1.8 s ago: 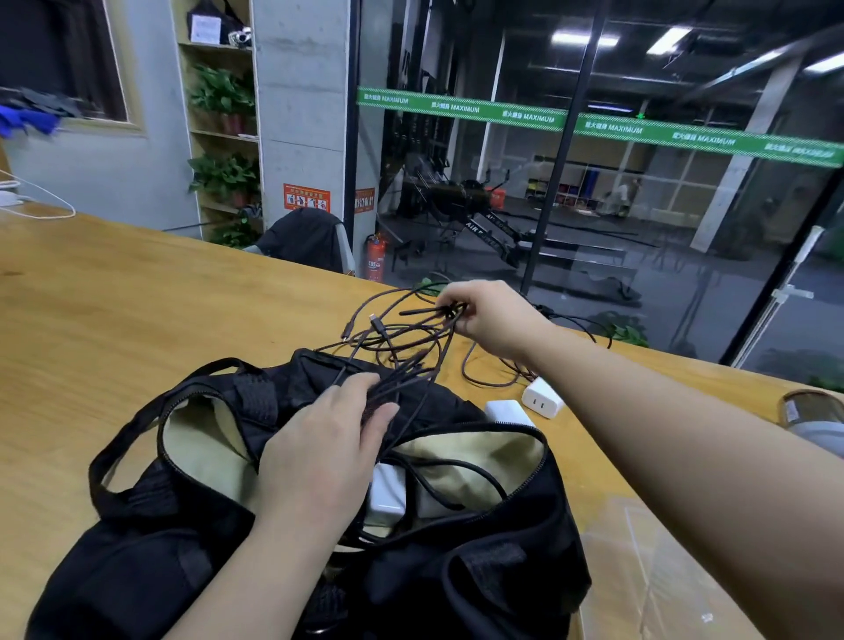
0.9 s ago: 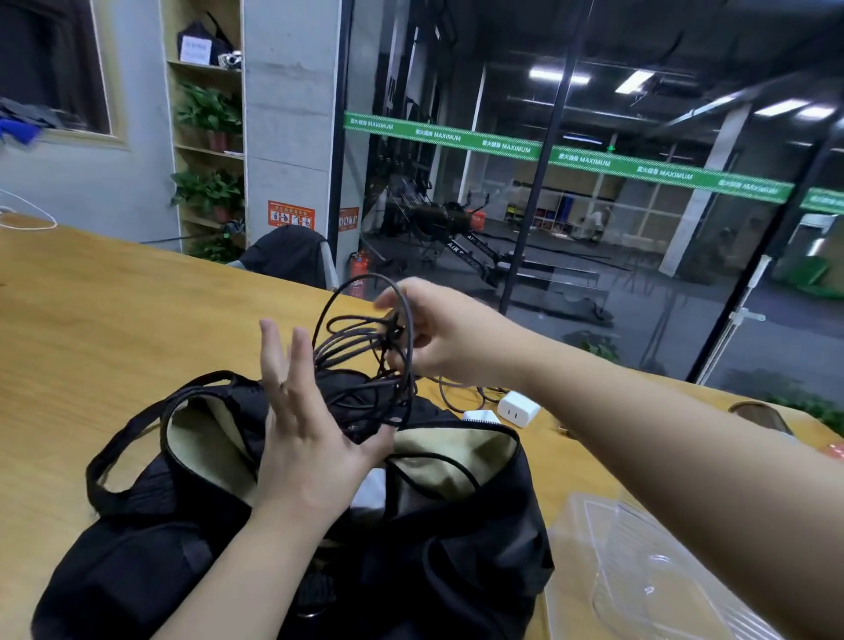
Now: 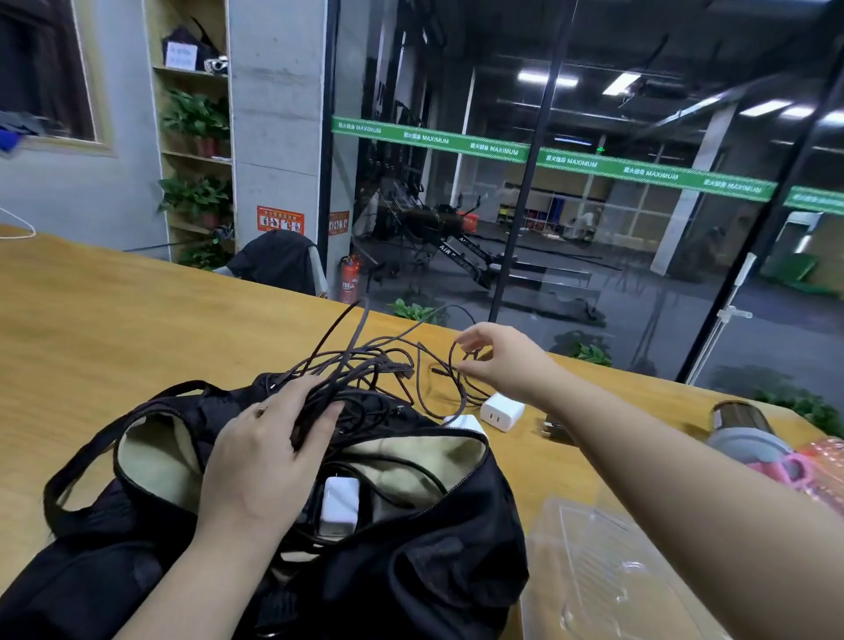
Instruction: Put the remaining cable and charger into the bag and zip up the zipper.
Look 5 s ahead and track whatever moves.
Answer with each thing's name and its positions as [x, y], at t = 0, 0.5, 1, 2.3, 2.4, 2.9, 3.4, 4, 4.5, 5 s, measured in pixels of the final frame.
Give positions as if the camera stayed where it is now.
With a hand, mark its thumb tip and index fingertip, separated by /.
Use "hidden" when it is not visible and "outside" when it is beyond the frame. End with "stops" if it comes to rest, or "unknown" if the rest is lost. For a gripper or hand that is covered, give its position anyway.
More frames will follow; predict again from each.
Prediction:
black duffel bag: [283, 541] [283, 541] [283, 541] [283, 541] [283, 541] [283, 541] [283, 541] [298, 556] [272, 560] [264, 597]
tangled black cable bundle: [369, 376] [375, 379] [376, 379] [388, 352] [387, 350] [364, 374] [353, 404] [310, 436] [306, 439] [337, 432]
left hand: [337, 403]/[328, 384] [343, 406]/[334, 390] [343, 404]/[335, 386] [333, 400]/[330, 378] [330, 397]/[324, 371] [314, 412]/[311, 369] [315, 449]/[351, 389] [228, 562]/[206, 541] [124, 520]/[146, 524] [215, 515]/[226, 513]
right hand: [454, 361]/[453, 337] [480, 380]/[483, 310] [479, 354]/[471, 307] [438, 273]/[421, 266] [423, 271]/[411, 263] [358, 326]/[342, 320] [339, 489]/[343, 389] [348, 418]/[346, 402] [337, 408]/[316, 389] [270, 565]/[254, 564]

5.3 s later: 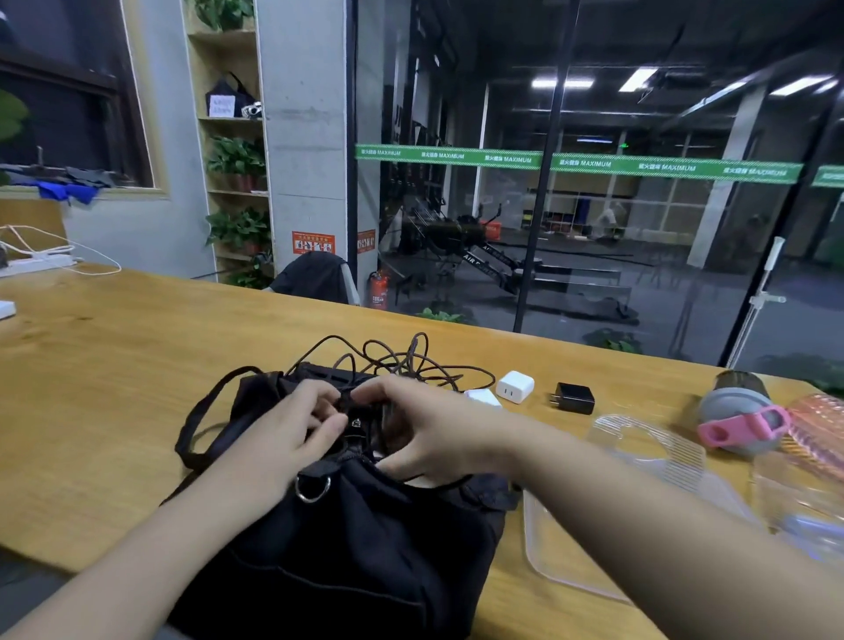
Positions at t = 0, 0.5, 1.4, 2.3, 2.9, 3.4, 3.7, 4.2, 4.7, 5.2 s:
black duffel bag: [343, 515] [361, 512] [356, 501] [341, 507] [354, 505] [351, 494] [352, 498] [350, 490] [347, 488] [357, 482]
tangled black cable bundle: [382, 376] [397, 401] [396, 405] [375, 344] [390, 379] [378, 382] [378, 375] [360, 413] [431, 389] [407, 399]
left hand: [351, 415]/[345, 401] [442, 334]/[414, 293] [390, 359]/[370, 372] [351, 264]/[325, 283] [388, 396]/[340, 391] [416, 436]/[424, 429] [386, 441]/[418, 392] [369, 352]/[334, 296] [437, 422]/[439, 354] [420, 402]/[410, 400]
right hand: [370, 463]/[350, 392] [432, 429]/[453, 376] [452, 421]/[461, 435] [450, 409]/[457, 417] [486, 338]/[492, 353] [475, 295]/[474, 311] [483, 311]/[483, 327] [479, 325]/[483, 342] [491, 326]/[490, 341] [496, 317]/[493, 330]

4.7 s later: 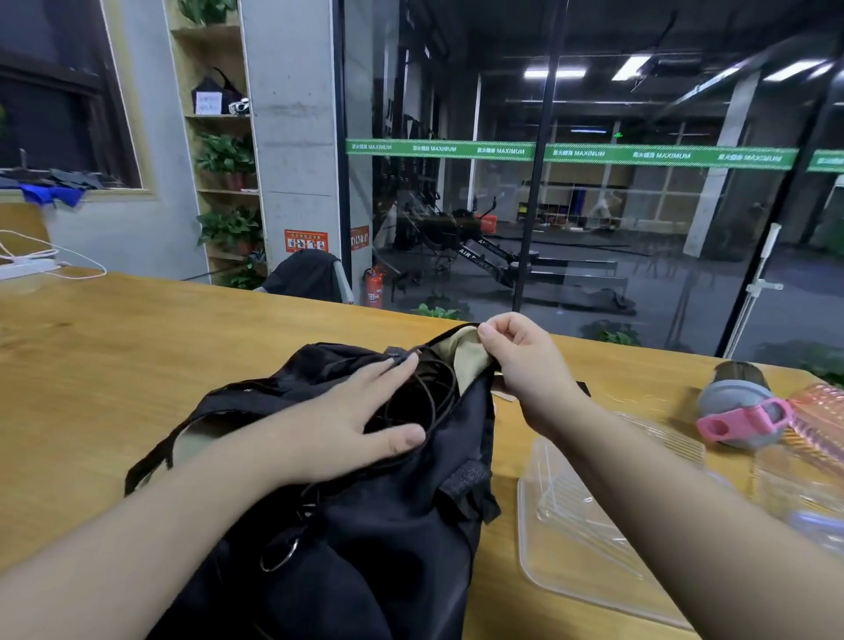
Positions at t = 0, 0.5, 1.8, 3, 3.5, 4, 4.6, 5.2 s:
black duffel bag: [336, 495] [345, 488] [315, 454] stops
tangled black cable bundle: [415, 393] [393, 402] [326, 395] stops
white charger: [489, 398] [489, 398] hidden hidden hidden hidden [526, 302] [422, 310]
black charger: [583, 389] [583, 389] [583, 389] [583, 389] [566, 383] [562, 371] [551, 308] [519, 296]
left hand: [419, 430]/[424, 355] [405, 407]/[397, 403] [337, 290]/[361, 275] [513, 400]/[500, 363] [480, 404]/[490, 395] [487, 360]/[498, 334] [484, 335]/[501, 283] [391, 328]/[409, 267]
right hand: [479, 324]/[478, 339] [484, 315]/[480, 328] [426, 332]/[406, 338] [561, 356]/[558, 329] [569, 409]/[545, 378] [563, 383]/[546, 372] [541, 304]/[532, 286] [508, 284]/[517, 246]

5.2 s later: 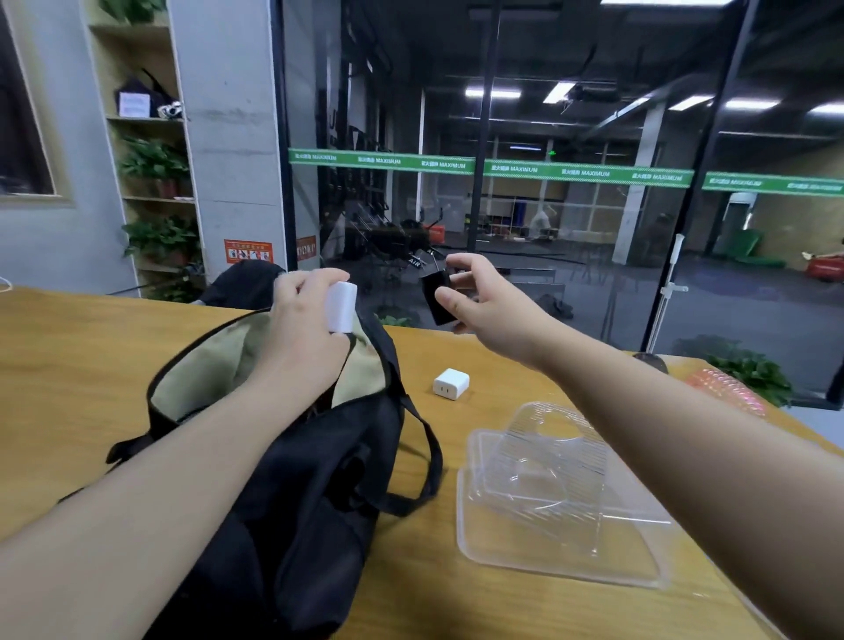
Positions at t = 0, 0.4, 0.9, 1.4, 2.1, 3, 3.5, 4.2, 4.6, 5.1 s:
white charger: [340, 307] [259, 371] [247, 419] [276, 449] hidden hidden hidden hidden [287, 454] [296, 457]
white cube charger: [451, 384] [451, 384] [451, 384] [451, 384] hidden [443, 385] [443, 389] [402, 299] [317, 355] [311, 392]
black charger: [440, 297] [325, 339] [342, 409] [341, 420] [348, 415] [348, 415] [348, 415] [348, 415] hidden hidden
left hand: [328, 331]/[344, 274] [256, 396]/[261, 344] [235, 447]/[257, 373] [293, 466]/[294, 421] [320, 435]/[322, 406] [309, 438]/[318, 407] [311, 427]/[320, 406] [305, 440]/[315, 401] [297, 438]/[278, 416] [289, 458]/[283, 421]
right hand: [434, 287]/[443, 254] [313, 337]/[334, 304] [331, 414]/[351, 385] [361, 416]/[348, 403] [438, 362]/[449, 347] [443, 415]/[447, 379] [451, 407]/[447, 373] [398, 300]/[403, 283] [319, 358]/[317, 336] [322, 373]/[317, 366]

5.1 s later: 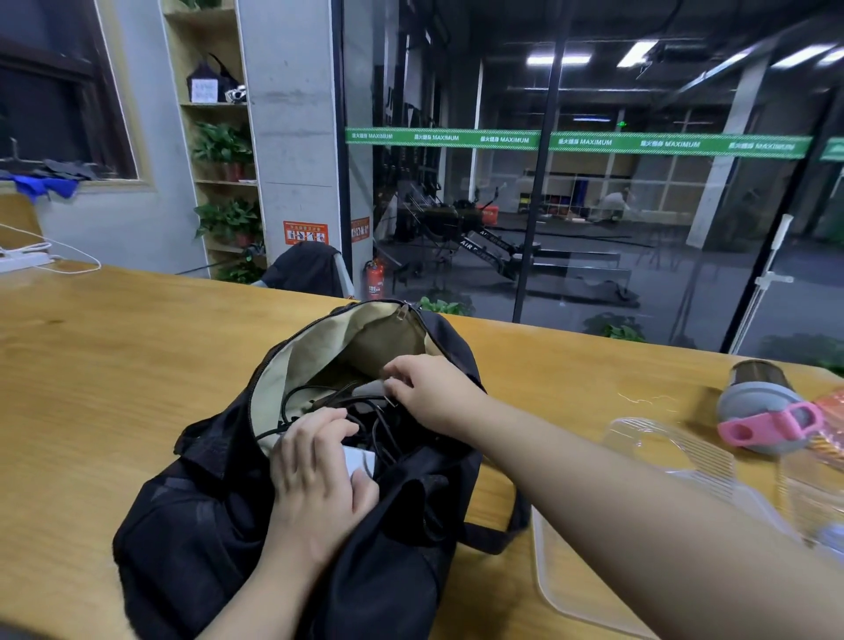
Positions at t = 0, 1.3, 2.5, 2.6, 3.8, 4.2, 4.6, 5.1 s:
black duffel bag: [310, 482] [315, 496] [366, 445] [364, 444] [364, 462] [361, 460] [359, 461] [365, 464]
left hand: [352, 469]/[346, 426] [365, 431]/[304, 455] [376, 337]/[378, 315] [385, 337]/[383, 310] [386, 341]/[404, 326] [389, 337]/[395, 341] [395, 329]/[396, 327] [392, 321]/[400, 320]
right hand: [387, 374]/[380, 364] [425, 372]/[424, 374] [431, 295]/[437, 278] [422, 300]/[430, 279] [397, 348]/[399, 320] [404, 342]/[408, 339] stops

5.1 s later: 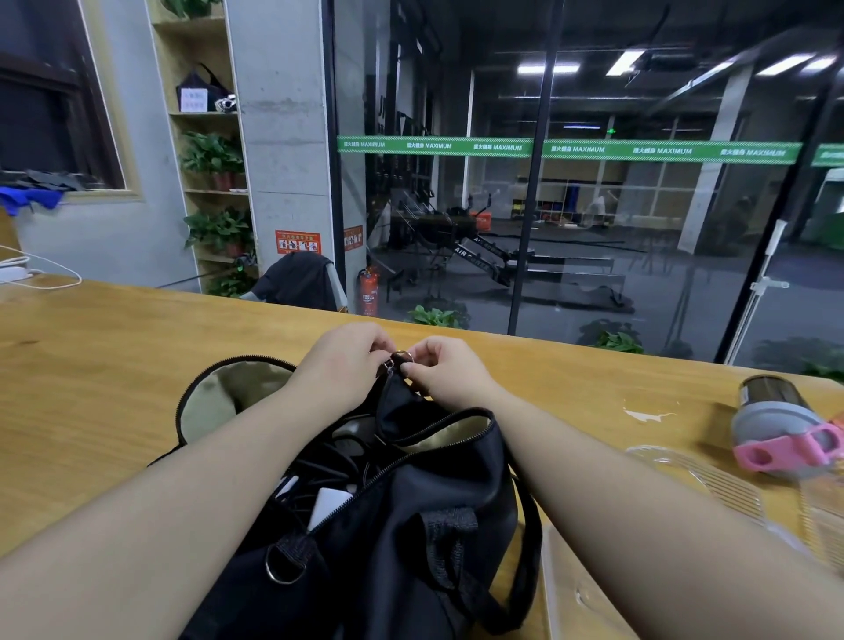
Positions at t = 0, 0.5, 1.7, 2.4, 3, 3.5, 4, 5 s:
black duffel bag: [356, 501] [313, 511] [279, 545] [277, 568] [297, 577] [282, 528] [285, 502] [187, 413]
left hand: [385, 345]/[393, 343] [335, 353]/[356, 354] [290, 397]/[296, 393] [207, 499]/[221, 475] [316, 508]/[322, 506] [448, 526]/[467, 477] [419, 507]/[450, 455] [290, 437]/[329, 411]
right hand: [401, 365]/[405, 366] [450, 342]/[446, 342] [365, 351]/[346, 352] [395, 356]/[380, 354] [377, 473]/[406, 435] [505, 530]/[484, 473] [558, 510]/[567, 476] [549, 515]/[568, 480]

